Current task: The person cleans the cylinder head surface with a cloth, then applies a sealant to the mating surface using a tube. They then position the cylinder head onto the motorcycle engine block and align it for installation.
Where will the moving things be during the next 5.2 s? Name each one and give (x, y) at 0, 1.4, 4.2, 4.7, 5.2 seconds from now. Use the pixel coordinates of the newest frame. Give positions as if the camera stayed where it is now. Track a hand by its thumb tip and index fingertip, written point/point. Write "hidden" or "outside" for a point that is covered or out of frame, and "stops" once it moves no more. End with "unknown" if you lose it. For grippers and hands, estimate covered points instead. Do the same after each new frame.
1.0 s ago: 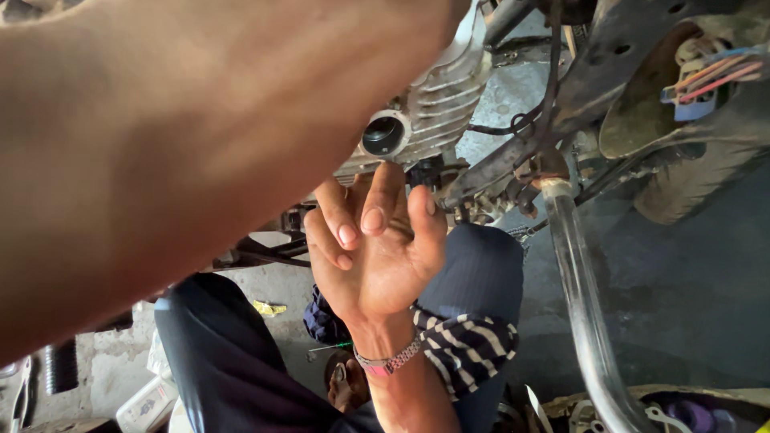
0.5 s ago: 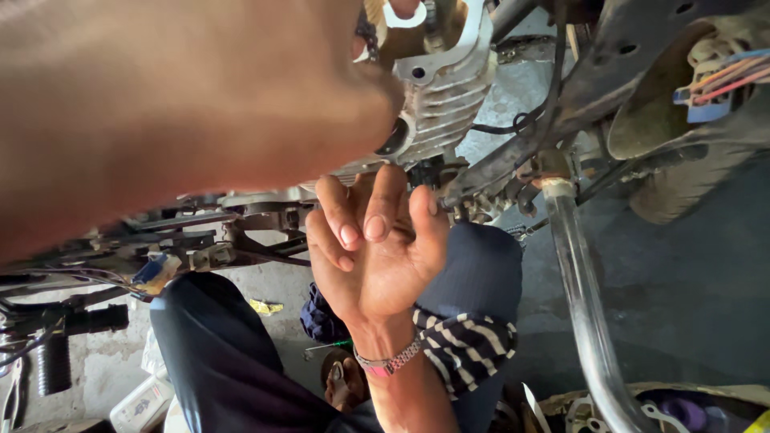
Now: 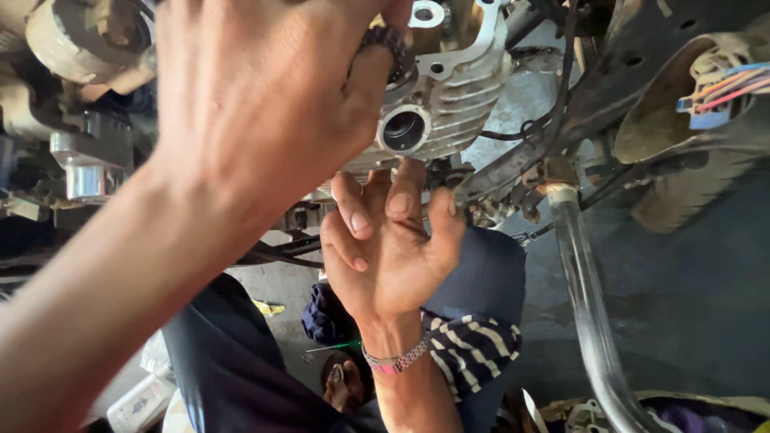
left hand: (349, 34)/(366, 5) (366, 54)/(366, 25) unknown
right hand: (451, 190)/(401, 220) (407, 238)/(381, 225) (557, 73)/(580, 92) (609, 84)/(633, 96) (709, 2)/(734, 22)

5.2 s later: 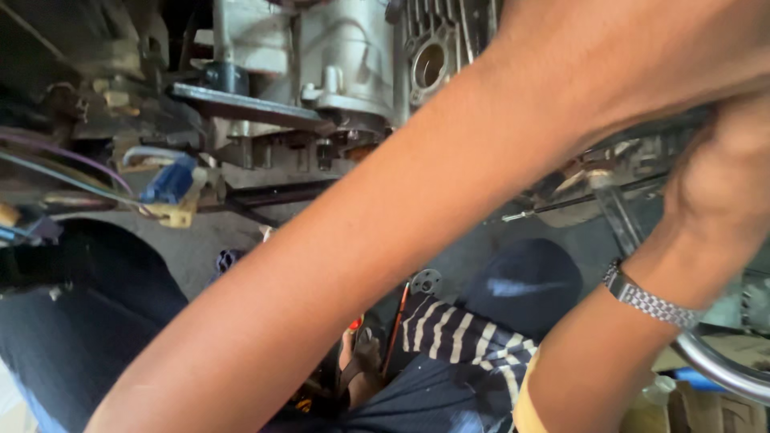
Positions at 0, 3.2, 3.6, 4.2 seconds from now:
dark metal timing chain: hidden hidden (660, 15) outside
right hand: (701, 54)/(694, 76) outside outside outside

